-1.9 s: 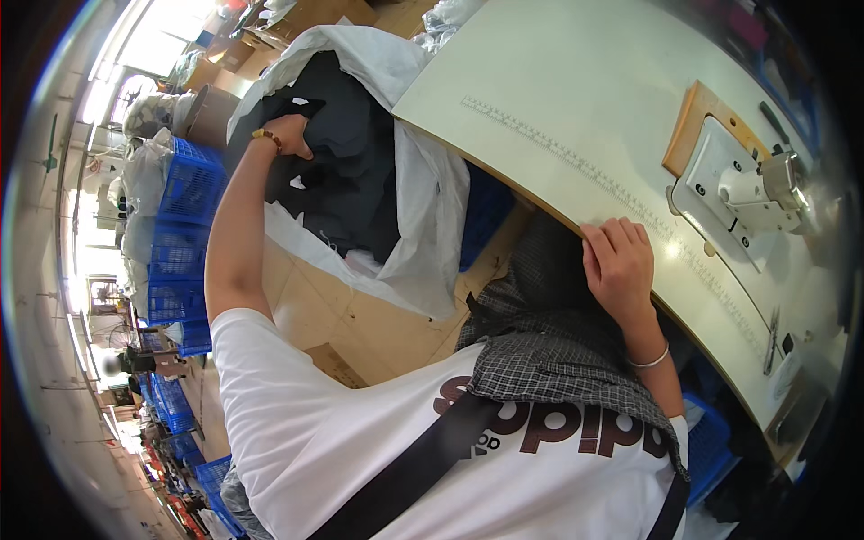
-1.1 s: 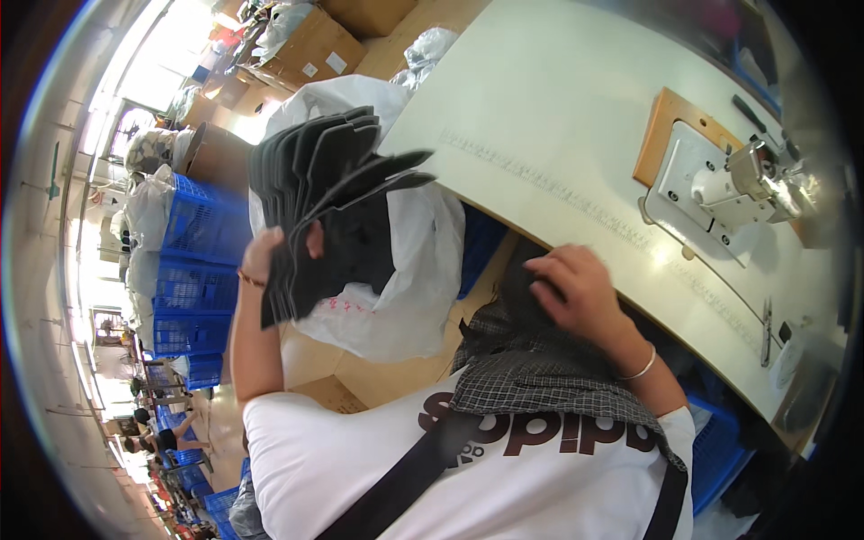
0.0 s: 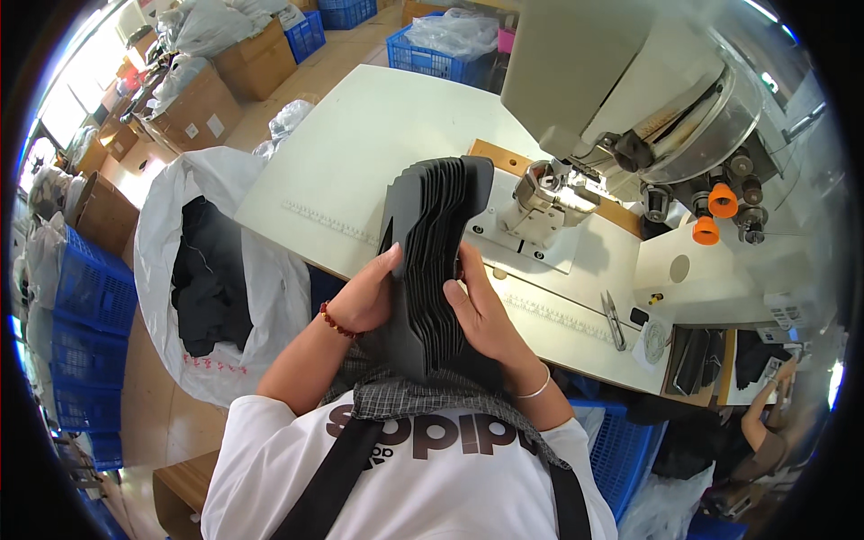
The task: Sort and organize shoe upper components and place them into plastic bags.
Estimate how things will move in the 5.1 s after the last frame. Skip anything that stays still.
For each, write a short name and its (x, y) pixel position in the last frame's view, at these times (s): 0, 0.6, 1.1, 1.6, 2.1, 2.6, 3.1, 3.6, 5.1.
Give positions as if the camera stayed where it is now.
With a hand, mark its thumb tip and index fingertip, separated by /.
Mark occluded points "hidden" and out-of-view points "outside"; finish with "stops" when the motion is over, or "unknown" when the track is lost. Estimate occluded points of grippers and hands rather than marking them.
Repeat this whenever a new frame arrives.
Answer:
thick stack of black shoe uppers: (432, 263) (444, 257) (435, 246) (421, 235) (419, 275) (445, 271) (438, 279) (430, 287) (385, 274)
left hand: (397, 245)/(434, 245) (409, 249)/(446, 254) (419, 250)/(447, 238) (424, 283)/(438, 261) (418, 263)/(449, 275) (439, 308)/(449, 286) (441, 247)/(464, 255) (419, 284)/(451, 259) (365, 324)/(407, 250)
right hand: (442, 283)/(451, 233) (465, 275)/(477, 228) (477, 224)/(478, 196) (481, 236)/(481, 217) (461, 263)/(465, 237) (532, 286)/(529, 207) (469, 269)/(483, 238) (436, 305)/(459, 240) (413, 331)/(424, 258)

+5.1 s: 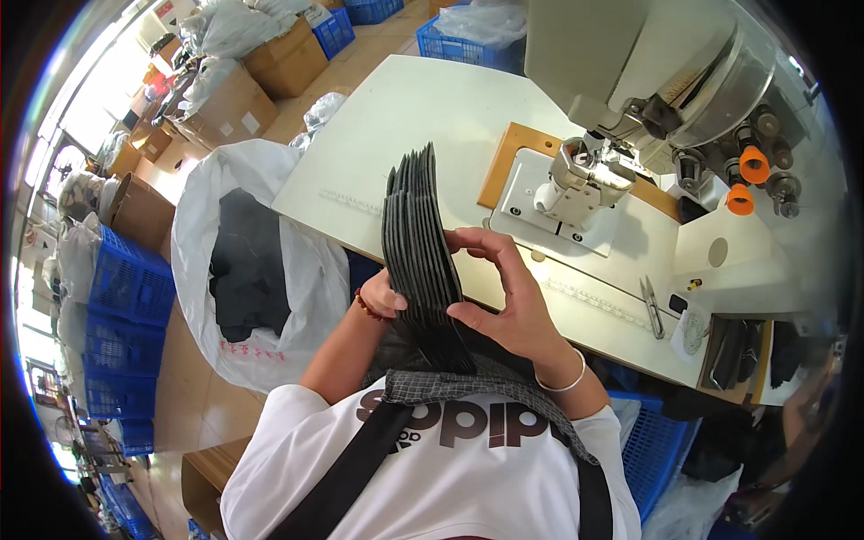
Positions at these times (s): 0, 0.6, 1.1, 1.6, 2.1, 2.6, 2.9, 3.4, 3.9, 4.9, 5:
thick stack of black shoe uppers: (421, 254) (442, 261) (442, 263) (447, 264) (451, 269) (453, 266) (453, 266) (457, 258) (459, 214) (475, 210) (477, 210)
left hand: (401, 305)/(444, 232) (416, 300)/(457, 256) (418, 302)/(463, 260) (423, 304)/(463, 261) (426, 303)/(465, 263) (423, 307)/(467, 261) (422, 309)/(466, 263) (453, 302)/(472, 256) (500, 220)/(470, 217) (293, 296)/(286, 285) (295, 293)/(284, 284)
right hand: (448, 310)/(459, 236) (476, 286)/(491, 268) (478, 283)/(487, 271) (481, 280)/(486, 270) (477, 284)/(486, 269) (474, 286)/(481, 273) (471, 286)/(476, 274) (494, 268)/(497, 248) (505, 201)/(516, 190) unknown

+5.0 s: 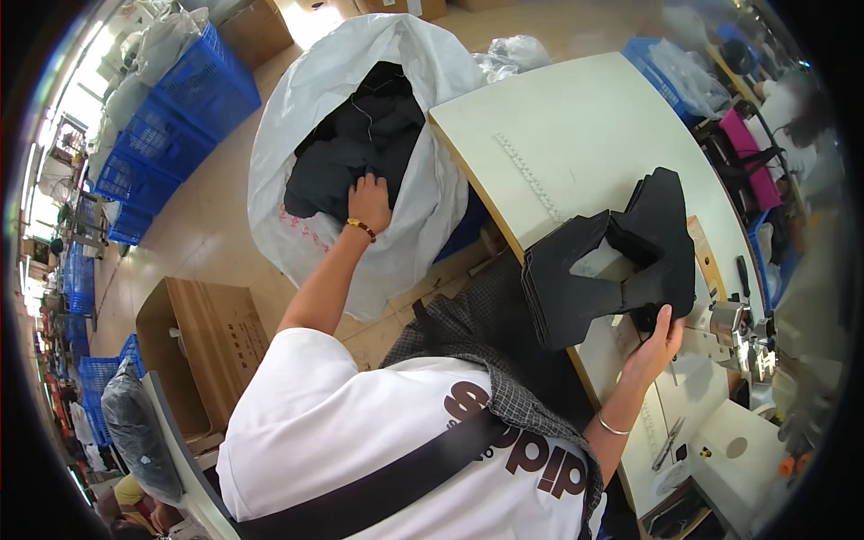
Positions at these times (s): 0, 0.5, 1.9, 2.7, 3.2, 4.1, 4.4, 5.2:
thick stack of black shoe uppers: (621, 267) (598, 271) (614, 274) (615, 276) (615, 276) (614, 274) (610, 272) (591, 273)
black shoe upper piece: (362, 173) (347, 130) hidden hidden hidden hidden hidden hidden
few black shoe upper pieces: hidden hidden (338, 178) (349, 175) (349, 175) (345, 136) (378, 212) (601, 239)
left hand: (386, 202)/(380, 185) (343, 112)/(358, 89) (340, 207)/(351, 191) (345, 181)/(355, 168) (362, 185)/(370, 181) (324, 113)/(345, 127) (387, 172)/(422, 177) (626, 317)/(608, 266)
right hand: (669, 306)/(673, 292) (658, 303)/(647, 301) (675, 308)/(665, 303) (679, 310)/(669, 309) (677, 309)/(667, 307) (672, 306)/(660, 308) (666, 305)/(655, 306) (669, 304)/(649, 285)

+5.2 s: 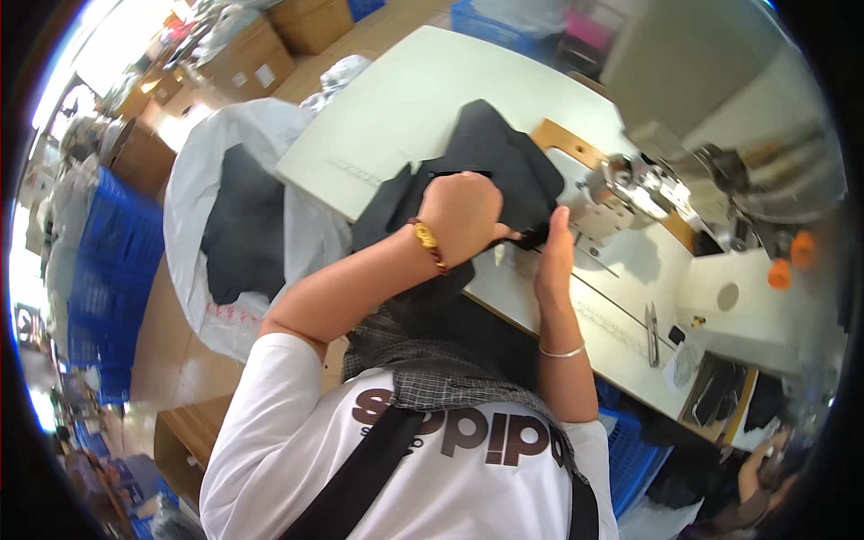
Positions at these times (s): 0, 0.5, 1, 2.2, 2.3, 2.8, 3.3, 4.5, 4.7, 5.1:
thick stack of black shoe uppers: (466, 223) (487, 212) (493, 214) (475, 216) (481, 193) (488, 211) (497, 212) (466, 210) stops
few black shoe upper pieces: (459, 189) (471, 209) (471, 209) hidden hidden hidden hidden hidden hidden hidden
black shoe upper piece: hidden (232, 256) (250, 252) (457, 190) (464, 175) (475, 202) (475, 202) hidden hidden hidden
black shoe upper piece: hidden hidden hidden hidden hidden (239, 251) (244, 252) (461, 173) (460, 183) (456, 185)
left hand: (513, 242)/(469, 208) (274, 226)/(274, 223) (259, 280)/(268, 263) (474, 227)/(455, 194) (487, 244)/(467, 191) (263, 261)/(264, 254) (256, 281)/(259, 265) (475, 226)/(432, 196) (475, 213)/(432, 197) (501, 191)/(492, 212)
right hand: (558, 208)/(532, 203) (549, 212)/(550, 211) (558, 212)/(556, 216) (524, 215)/(529, 212) (532, 220)/(537, 215) (554, 214)/(556, 208) (562, 219)/(563, 210) (509, 209)/(522, 196) (506, 229)/(539, 209) (495, 242)/(487, 231)

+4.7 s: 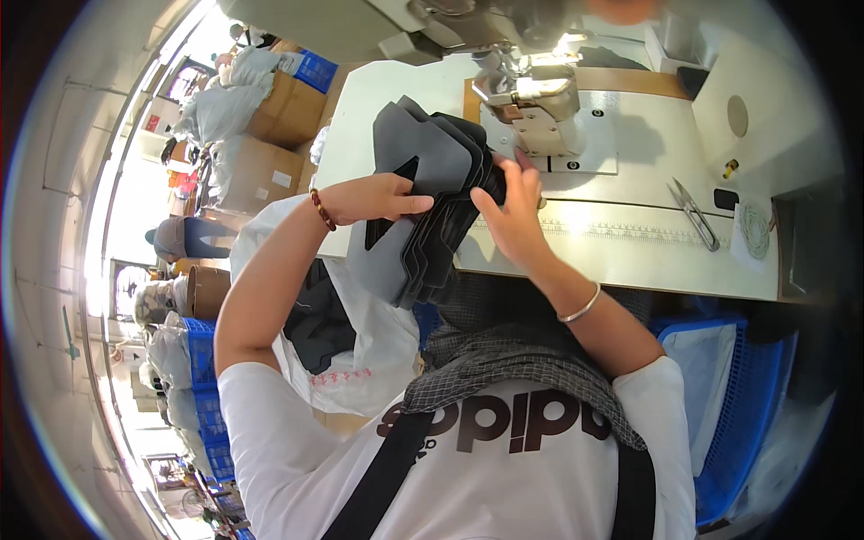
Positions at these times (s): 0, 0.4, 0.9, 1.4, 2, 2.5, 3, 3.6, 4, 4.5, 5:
thick stack of black shoe uppers: (432, 202) (436, 201) (397, 237) (403, 232) (412, 220) (423, 243) (425, 257) (392, 268) (385, 267) (384, 269) (397, 265)
left hand: (430, 205)/(399, 212) (446, 172)/(462, 192) (338, 206)/(406, 179) (338, 193)/(418, 149) (345, 202)/(425, 156) (354, 243)/(438, 195) (360, 217)/(441, 193) (369, 308)/(422, 242) (361, 302)/(406, 239) (352, 301)/(413, 243) (370, 307)/(421, 256)
right hand: (473, 200)/(496, 163) (465, 217)/(473, 209) (413, 263)/(397, 199) (438, 368)/(400, 262) (450, 334)/(427, 283) (403, 276)/(392, 130) (377, 239)/(343, 170) (425, 261)/(408, 202) (415, 297)/(396, 222) (430, 275)/(428, 254) (432, 275)/(434, 261)

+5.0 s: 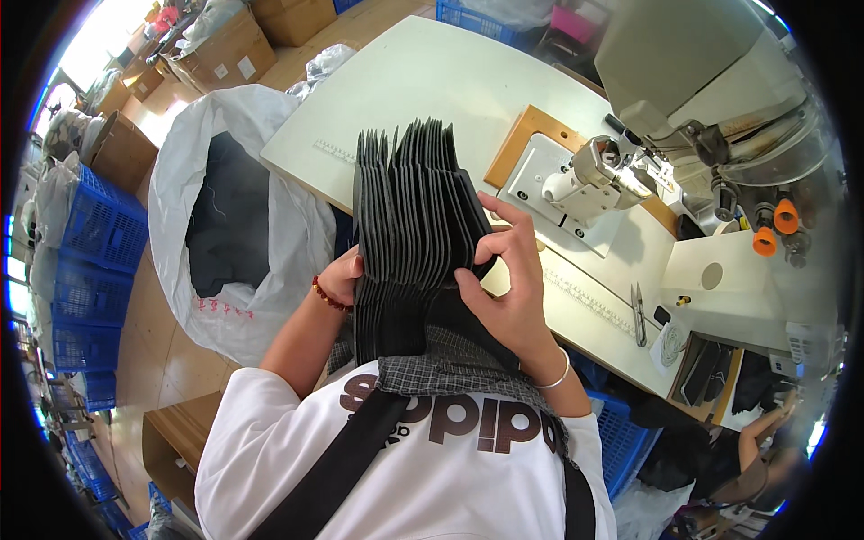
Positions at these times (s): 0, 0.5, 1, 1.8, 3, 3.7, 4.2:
thick stack of black shoe uppers: (412, 236) (414, 237) (419, 240) (416, 243) (420, 246) (421, 250) (425, 251)
right hand: (463, 270)/(482, 261) (446, 274)/(470, 261) (451, 276)/(463, 258) (445, 274)/(454, 265) (431, 274)/(443, 267) (415, 279)/(432, 268) (411, 283)/(423, 262)

